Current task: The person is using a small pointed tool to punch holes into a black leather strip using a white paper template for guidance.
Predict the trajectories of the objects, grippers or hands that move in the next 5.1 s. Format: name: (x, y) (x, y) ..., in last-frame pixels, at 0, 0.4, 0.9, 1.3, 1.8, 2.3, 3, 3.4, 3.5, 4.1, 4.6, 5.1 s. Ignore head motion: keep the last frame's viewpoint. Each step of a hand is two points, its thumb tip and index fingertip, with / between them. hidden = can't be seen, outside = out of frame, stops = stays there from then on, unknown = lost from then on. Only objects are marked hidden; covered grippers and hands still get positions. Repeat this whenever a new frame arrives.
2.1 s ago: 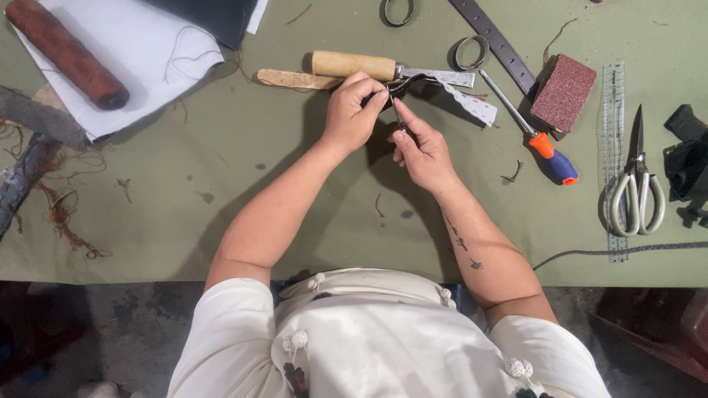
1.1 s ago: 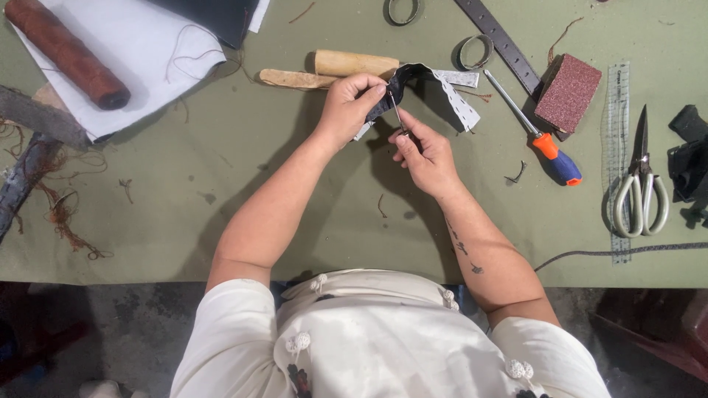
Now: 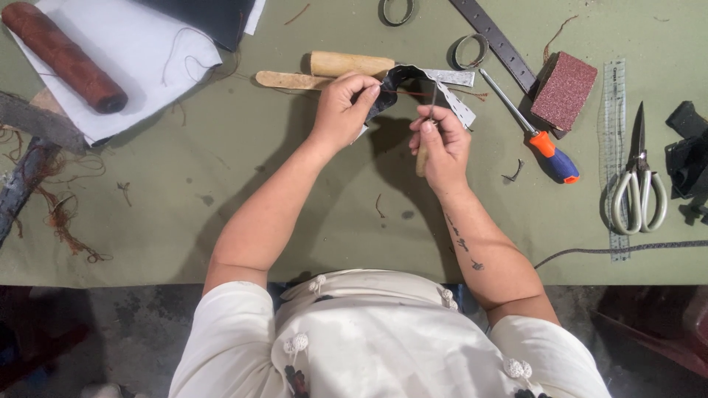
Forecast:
black leather strip with white paper template: (398, 75) (347, 62) (212, 23) (145, 24) (397, 131) (395, 143) (226, 45) (18, 100) (40, 48) (346, 89) (386, 103) (384, 79)
wooden-handled awl: (428, 133) (476, 116) (497, 113) (505, 116) (460, 138) (430, 150) (477, 119) (501, 122) (502, 120) (437, 142) (452, 156) (521, 126)
long brown thread: (412, 93) (406, 77) (357, 56) (425, 86) (443, 103) (460, 119) (443, 123) (336, 118) (330, 129) (363, 132) (404, 136) (436, 139)
left hand: (375, 86)/(380, 91) (327, 57)/(334, 63) (176, 11)/(175, 9) outside (378, 133)/(385, 131) (379, 139)/(383, 130) (200, 30)/(207, 36) outside/(40, 85) (19, 42)/(55, 76) (366, 82)/(364, 92) (382, 110)/(378, 109) (367, 98)/(371, 90)
right hand: (427, 121)/(422, 111) (488, 100)/(482, 89) (517, 93)/(510, 82) (529, 92)/(531, 77) (445, 117)/(456, 95) (399, 156)/(406, 143) (456, 103)/(465, 94) (533, 85)/(513, 80) (537, 87)/(515, 76) (421, 137)/(424, 102) (467, 133)/(444, 84) (559, 92)/(583, 75)

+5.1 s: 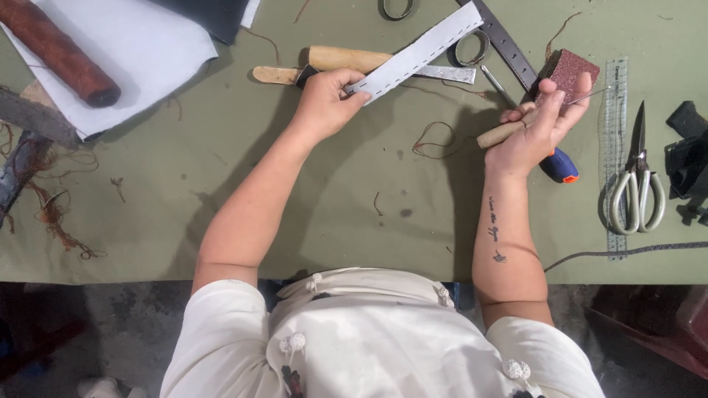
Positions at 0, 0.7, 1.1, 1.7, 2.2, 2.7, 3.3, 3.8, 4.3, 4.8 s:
black leather strip with white paper template: (382, 77) (391, 94) (390, 91) (389, 91) (389, 93) (389, 93) (391, 94) (394, 97) stops
wooden-handled awl: (520, 126) (397, 140) (396, 139) (395, 138) (395, 137) (395, 136) (394, 135) (396, 137) (399, 143) (398, 149)
left hand: (364, 96)/(368, 88) (373, 105)/(381, 100) (366, 101)/(374, 93) (368, 101)/(372, 106) (363, 99)/(379, 102) (359, 101)/(380, 101) (365, 103)/(382, 93) (386, 100)/(384, 100) (389, 106)/(385, 107) (389, 108)/(387, 106)
right hand: (559, 92)/(584, 76) (394, 141)/(388, 117) (393, 140)/(387, 118) (392, 142)/(387, 118) (393, 140)/(388, 117) (393, 141)/(387, 117) (395, 138)/(388, 119) (398, 136)/(390, 115) (396, 138)/(390, 115) (397, 142)/(390, 118)

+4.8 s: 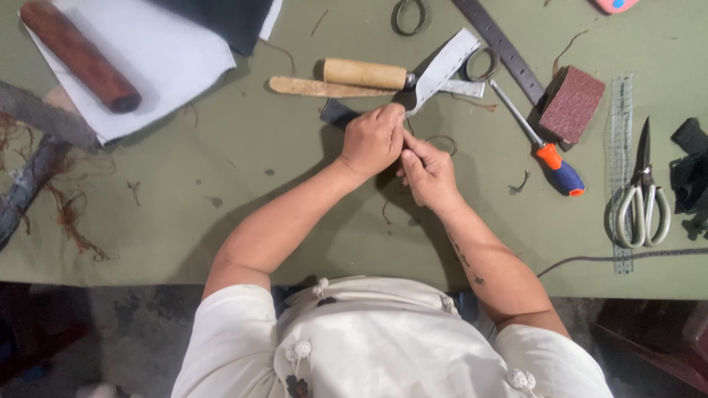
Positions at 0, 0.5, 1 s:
left hand: (400, 120)/(399, 118) (406, 131)/(407, 126) (406, 126)/(398, 97)

